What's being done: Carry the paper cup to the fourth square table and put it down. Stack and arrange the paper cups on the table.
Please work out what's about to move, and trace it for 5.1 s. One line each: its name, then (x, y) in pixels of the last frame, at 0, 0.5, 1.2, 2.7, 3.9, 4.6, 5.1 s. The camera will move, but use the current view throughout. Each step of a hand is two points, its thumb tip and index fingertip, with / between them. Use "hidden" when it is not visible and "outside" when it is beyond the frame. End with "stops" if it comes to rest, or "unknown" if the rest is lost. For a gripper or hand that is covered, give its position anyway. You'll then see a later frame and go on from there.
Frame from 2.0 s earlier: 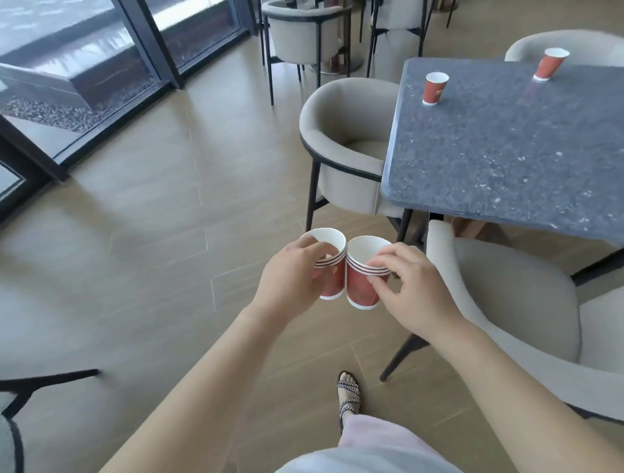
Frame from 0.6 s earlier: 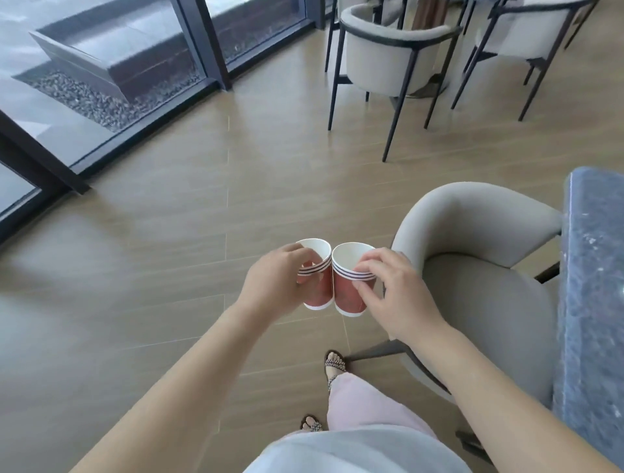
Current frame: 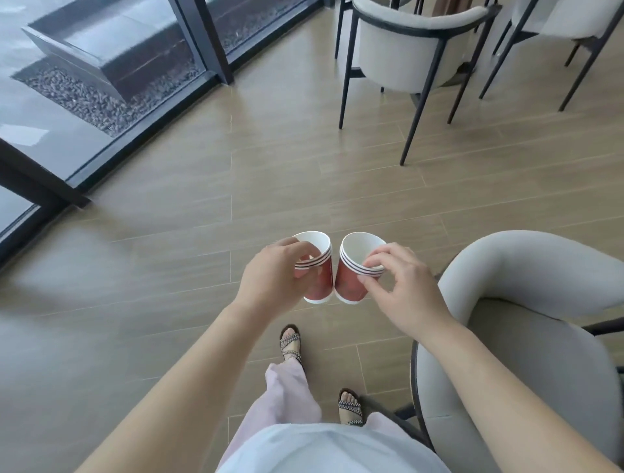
stack of red paper cups: (315, 266) (307, 163) (468, 74) outside outside outside outside
stack of red paper cups: (358, 266) (338, 171) (488, 89) outside outside outside outside
left hand: (310, 268)/(318, 258) (303, 163)/(312, 158) (463, 74)/(471, 76) outside outside outside outside
right hand: (363, 277)/(364, 271) (342, 179)/(343, 172) (486, 100)/(490, 93) outside outside outside outside

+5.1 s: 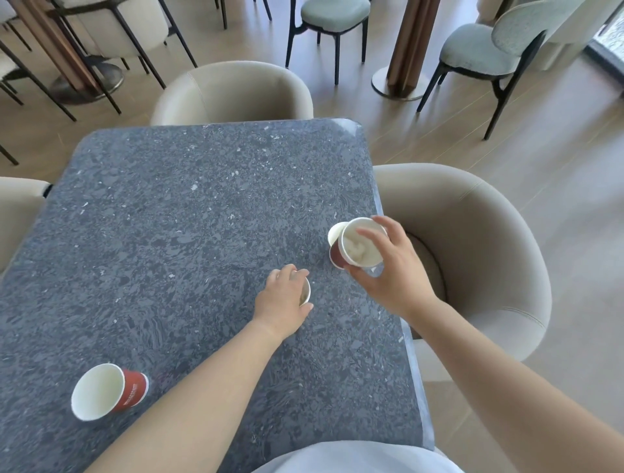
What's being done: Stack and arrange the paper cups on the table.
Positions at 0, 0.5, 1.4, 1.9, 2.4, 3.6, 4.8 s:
stack of red paper cups: (304, 291) (297, 287) (290, 322) (269, 351) (220, 350) (144, 391) (206, 425)
stack of red paper cups: (359, 243) (344, 241) (328, 294) (306, 320) (254, 335) (191, 378) (254, 431)
left hand: (312, 300)/(305, 267) (305, 297)/(302, 265) (300, 332)/(296, 296) (281, 367)/(269, 322) (238, 359)/(215, 319) (160, 412)/(149, 362) (212, 435)/(222, 408)
right hand: (348, 265)/(357, 232) (337, 258)/(342, 237) (324, 329)/(320, 309) (316, 340)/(304, 333) (261, 352)/(253, 344) (201, 394)/(188, 384) (265, 442)/(254, 425)

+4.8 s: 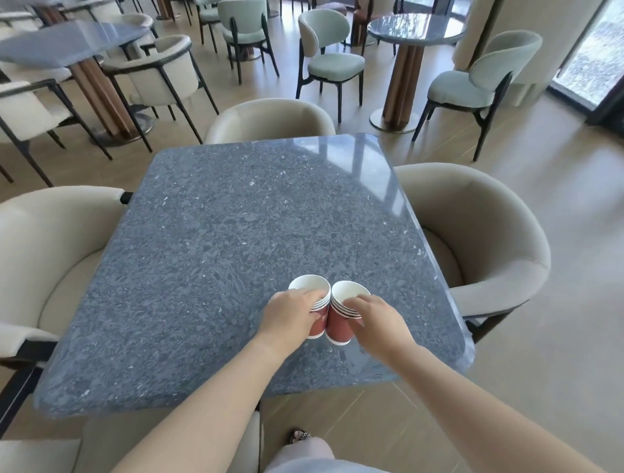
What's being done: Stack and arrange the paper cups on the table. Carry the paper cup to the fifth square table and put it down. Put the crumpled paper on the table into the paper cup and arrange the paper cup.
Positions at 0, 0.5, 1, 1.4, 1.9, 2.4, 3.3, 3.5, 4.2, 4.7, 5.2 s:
stack of red paper cups: (313, 304) (401, 346) outside outside hidden hidden hidden hidden hidden hidden hidden
stack of red paper cups: (346, 311) (448, 374) outside hidden hidden hidden hidden hidden hidden hidden hidden
left hand: (320, 309)/(323, 294) (413, 361)/(419, 338) outside outside unknown
right hand: (356, 316)/(345, 309) (463, 383)/(447, 355) outside unknown

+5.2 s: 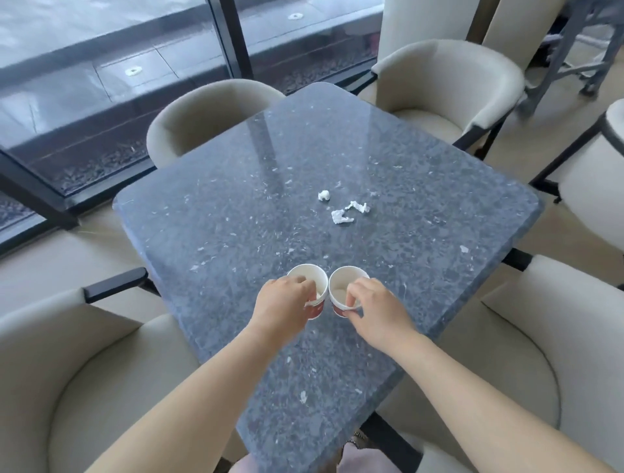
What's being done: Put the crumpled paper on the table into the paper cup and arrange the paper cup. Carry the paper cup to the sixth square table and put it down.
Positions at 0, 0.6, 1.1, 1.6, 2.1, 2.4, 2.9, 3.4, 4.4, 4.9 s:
stack of red paper cups: (309, 288) (314, 256) (312, 257) (312, 257) (312, 257) (312, 257) (312, 257) (312, 255) outside hidden
stack of red paper cups: (346, 289) (346, 258) (348, 259) (348, 259) (348, 259) (348, 259) (348, 259) (348, 259) outside hidden
crumpled white paper piece: (340, 217) (340, 217) (340, 217) (340, 217) (335, 219) (328, 206) (314, 254) hidden hidden hidden
twisted white paper strip: (358, 207) (358, 207) (358, 207) (358, 207) (353, 215) (356, 208) (356, 259) hidden hidden hidden
left hand: (315, 300)/(311, 294) (319, 273)/(313, 261) (326, 211)/(322, 210) (339, 215)/(329, 190) (333, 217)/(337, 214) (327, 209)/(331, 200) (311, 257)/(318, 238) (315, 266)/(317, 260) outside unknown
right hand: (346, 308)/(353, 307) (335, 273)/(344, 264) (345, 216)/(347, 213) (352, 214)/(351, 202) (352, 216)/(348, 210) (352, 208)/(349, 198) (347, 261)/(344, 248) (352, 279)/(349, 273) outside unknown

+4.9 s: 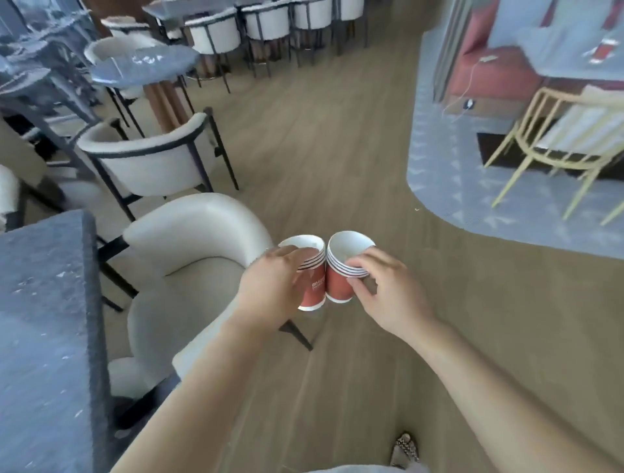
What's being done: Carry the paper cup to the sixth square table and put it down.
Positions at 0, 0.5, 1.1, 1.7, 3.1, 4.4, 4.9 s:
stack of red paper cups: (308, 272) (503, 222) (467, 145) (456, 114) (415, 128) (404, 191) (404, 191)
stack of red paper cups: (347, 265) (534, 225) (491, 147) (474, 117) (425, 129) (414, 195) (412, 194)
tiny white paper scrap: (416, 209) (416, 209) (416, 209) (416, 209) (416, 209) (417, 210) (424, 194)
left hand: (308, 267)/(317, 248) (500, 218)/(520, 203) (467, 142)/(483, 134) (460, 113)/(464, 114) (421, 126)/(420, 129) (408, 192)/(409, 194) (408, 191)/(408, 193)
right hand: (353, 278)/(347, 268) (537, 233)/(532, 223) (491, 152)/(487, 144) (473, 121)/(470, 115) (441, 129)/(440, 127) (418, 211)/(417, 209) (421, 191)/(421, 194)

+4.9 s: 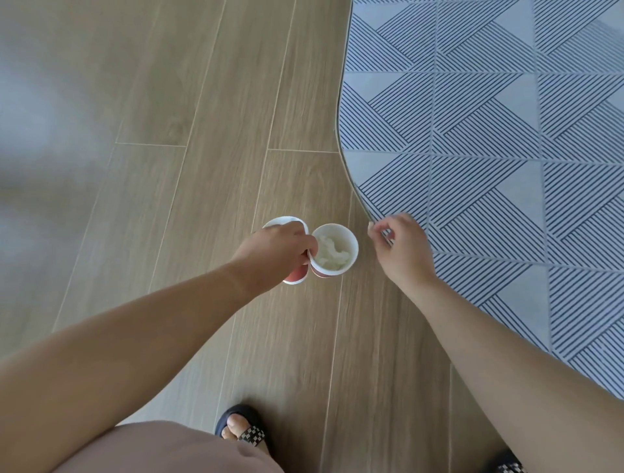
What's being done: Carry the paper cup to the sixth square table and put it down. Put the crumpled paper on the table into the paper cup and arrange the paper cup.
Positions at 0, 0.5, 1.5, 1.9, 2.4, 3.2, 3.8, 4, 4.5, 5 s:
stack of red paper cups: (292, 251) (279, 239) hidden hidden hidden hidden hidden hidden hidden hidden
stack of red paper cups: (332, 250) (319, 231) hidden hidden hidden hidden hidden hidden hidden hidden
left hand: (307, 248)/(312, 252) (298, 232)/(304, 232) unknown
right hand: (371, 226)/(375, 233) (341, 222)/(334, 211) unknown

